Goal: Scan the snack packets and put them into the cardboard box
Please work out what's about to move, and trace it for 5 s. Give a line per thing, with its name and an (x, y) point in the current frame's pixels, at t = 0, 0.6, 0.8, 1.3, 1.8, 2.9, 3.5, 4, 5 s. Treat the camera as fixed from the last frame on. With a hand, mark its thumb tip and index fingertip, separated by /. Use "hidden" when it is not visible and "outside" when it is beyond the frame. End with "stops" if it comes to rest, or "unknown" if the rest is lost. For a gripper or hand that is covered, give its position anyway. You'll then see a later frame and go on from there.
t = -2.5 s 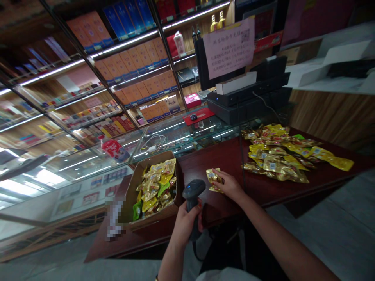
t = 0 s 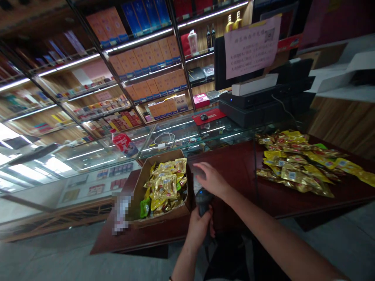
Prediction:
gold foil snack packet: hidden (251, 173) (227, 185) (226, 187) (231, 184) (235, 182) (232, 185) (233, 188) (235, 182)
right hand: (200, 176)/(194, 164) (252, 177)/(243, 171) (229, 189)/(225, 179) (229, 190)/(225, 174) (232, 187)/(236, 178) (234, 185)/(233, 174) (232, 188)/(232, 175) (236, 186)/(233, 170) (239, 184)/(237, 180)

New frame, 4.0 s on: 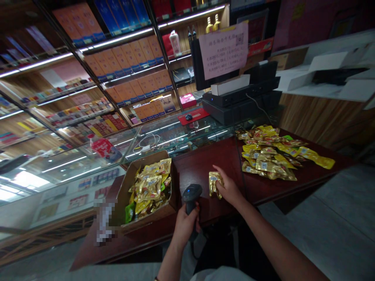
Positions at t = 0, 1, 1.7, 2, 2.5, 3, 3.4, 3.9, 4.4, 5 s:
gold foil snack packet: (215, 183) (216, 177) (215, 184) (215, 184) (215, 184) (213, 173) (150, 171) hidden hidden hidden
gold foil snack packet: hidden hidden hidden hidden hidden hidden hidden hidden (237, 173) (211, 175)
left hand: (200, 206)/(197, 205) (201, 206)/(198, 206) (207, 208)/(204, 209) (206, 209)/(204, 210) (206, 211)/(204, 213) (200, 206)/(198, 207) (198, 206)/(195, 209) (198, 204)/(196, 206) stops
right hand: (218, 181)/(214, 167) (220, 179)/(219, 175) (216, 186)/(210, 174) (216, 186)/(211, 172) (216, 186)/(211, 173) (212, 172)/(216, 158) (149, 176)/(151, 161) (224, 167)/(227, 159) (217, 186)/(220, 174) (214, 179)/(209, 167)

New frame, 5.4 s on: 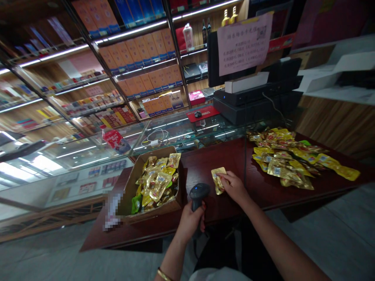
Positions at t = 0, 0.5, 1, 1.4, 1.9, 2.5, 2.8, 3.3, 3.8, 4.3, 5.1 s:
black handheld barcode scanner: (198, 197) (197, 195) (200, 194) (200, 195) (199, 196) (199, 195) (197, 197) (194, 204) (197, 196) stops
gold foil snack packet: (219, 180) (217, 182) (219, 181) (220, 180) (220, 181) (220, 181) (215, 171) (159, 175) (162, 186) stops
yellow snack packet: hidden hidden hidden hidden hidden hidden hidden hidden hidden (234, 158) (219, 169)
gold foil snack packet: hidden hidden hidden hidden hidden hidden hidden hidden hidden (243, 159) (228, 164)
right hand: (221, 180)/(215, 175) (219, 180)/(215, 174) (220, 181)/(216, 170) (220, 181)/(217, 169) (221, 181)/(217, 170) (221, 180)/(217, 169) (217, 171)/(214, 159) (164, 178)/(157, 161) (241, 156)/(253, 147) (221, 170)/(226, 160) (226, 172)/(230, 161)

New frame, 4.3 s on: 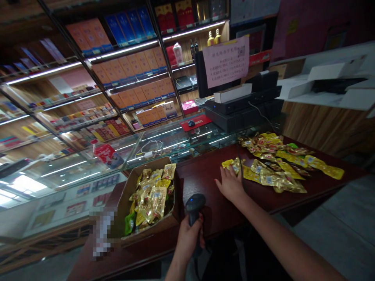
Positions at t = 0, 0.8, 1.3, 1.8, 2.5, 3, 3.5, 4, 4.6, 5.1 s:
yellow snack packet: (229, 165) (215, 177) (217, 179) (213, 185) (214, 185) (217, 190) (214, 190) (215, 192) (214, 191) (218, 185)
gold foil snack packet: (237, 166) (223, 172) (228, 174) stops
left hand: (203, 215)/(201, 216) (204, 216)/(201, 217) (204, 216)/(202, 218) (205, 216)/(202, 218) (205, 217)/(202, 217) (205, 219)/(202, 217) (207, 216)/(203, 214) (209, 217)/(207, 216) (210, 219)/(208, 219) (205, 215)/(203, 215)
right hand: (217, 178)/(221, 167) (222, 180)/(225, 169) (222, 181)/(224, 171) (220, 186)/(215, 175) (218, 183)/(217, 177) (217, 184)/(212, 178) (216, 185)/(211, 177) (218, 186)/(212, 176) (218, 188)/(211, 177) (222, 181)/(217, 173)

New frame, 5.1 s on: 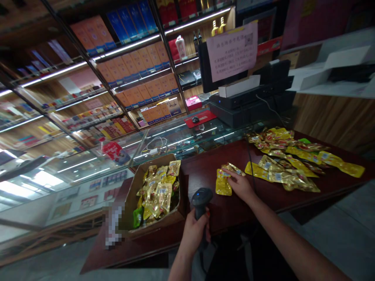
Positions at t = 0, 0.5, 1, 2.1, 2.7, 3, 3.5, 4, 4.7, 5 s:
black handheld barcode scanner: (201, 202) (197, 204) (195, 210) (199, 204) (200, 204) (200, 203) (200, 203) (200, 205) (197, 206) (196, 203)
yellow snack packet: (223, 182) (170, 167) (160, 178) hidden hidden hidden hidden hidden hidden hidden
gold foil snack packet: (236, 170) (236, 170) (236, 170) (219, 189) (219, 184) (219, 182) (217, 184) (216, 189) stops
left hand: (210, 212)/(208, 212) (206, 210)/(204, 212) (204, 210)/(204, 213) (209, 213)/(206, 212) (209, 212)/(206, 212) (209, 212)/(206, 212) (210, 212)/(207, 212) (210, 216)/(207, 213) (207, 218)/(204, 217) (206, 214)/(203, 213)
right hand: (228, 178)/(222, 169) (174, 161)/(167, 156) (160, 192)/(160, 186) (220, 187)/(215, 182) (219, 185)/(223, 178) (222, 188)/(219, 176) (222, 183)/(220, 173) (217, 187)/(213, 177) (219, 186)/(215, 174) (220, 185)/(215, 178)

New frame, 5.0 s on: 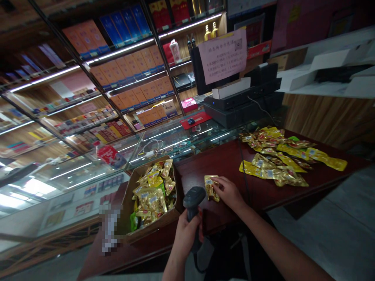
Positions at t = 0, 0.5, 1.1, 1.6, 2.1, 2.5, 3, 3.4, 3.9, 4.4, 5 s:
black handheld barcode scanner: (193, 203) (190, 204) (192, 203) (193, 203) (194, 202) (198, 200) (200, 200) (201, 199) (201, 199) (193, 202) (194, 202)
gold foil snack packet: (212, 187) (160, 169) hidden hidden hidden hidden hidden hidden hidden hidden hidden
yellow snack packet: (250, 169) (250, 169) (246, 168) (215, 183) (216, 183) (216, 185) (215, 185) (215, 185) (215, 186) (200, 172) (157, 176)
left hand: (202, 213)/(200, 212) (198, 209)/(198, 211) (201, 210)/(199, 211) (202, 210)/(200, 210) (203, 210)/(200, 210) (208, 212)/(205, 210) (210, 212)/(208, 211) (211, 212)/(209, 211) (212, 212)/(209, 212) (203, 208)/(201, 210) (202, 208)/(201, 209)
right hand: (216, 184)/(211, 178) (168, 168)/(165, 163) (228, 179)/(234, 168) (217, 185)/(214, 176) (219, 187)/(213, 174) (219, 182)/(215, 176) (219, 185)/(213, 174) (220, 187)/(214, 171) (220, 186)/(214, 172) (204, 171)/(205, 158) (221, 164)/(229, 154)

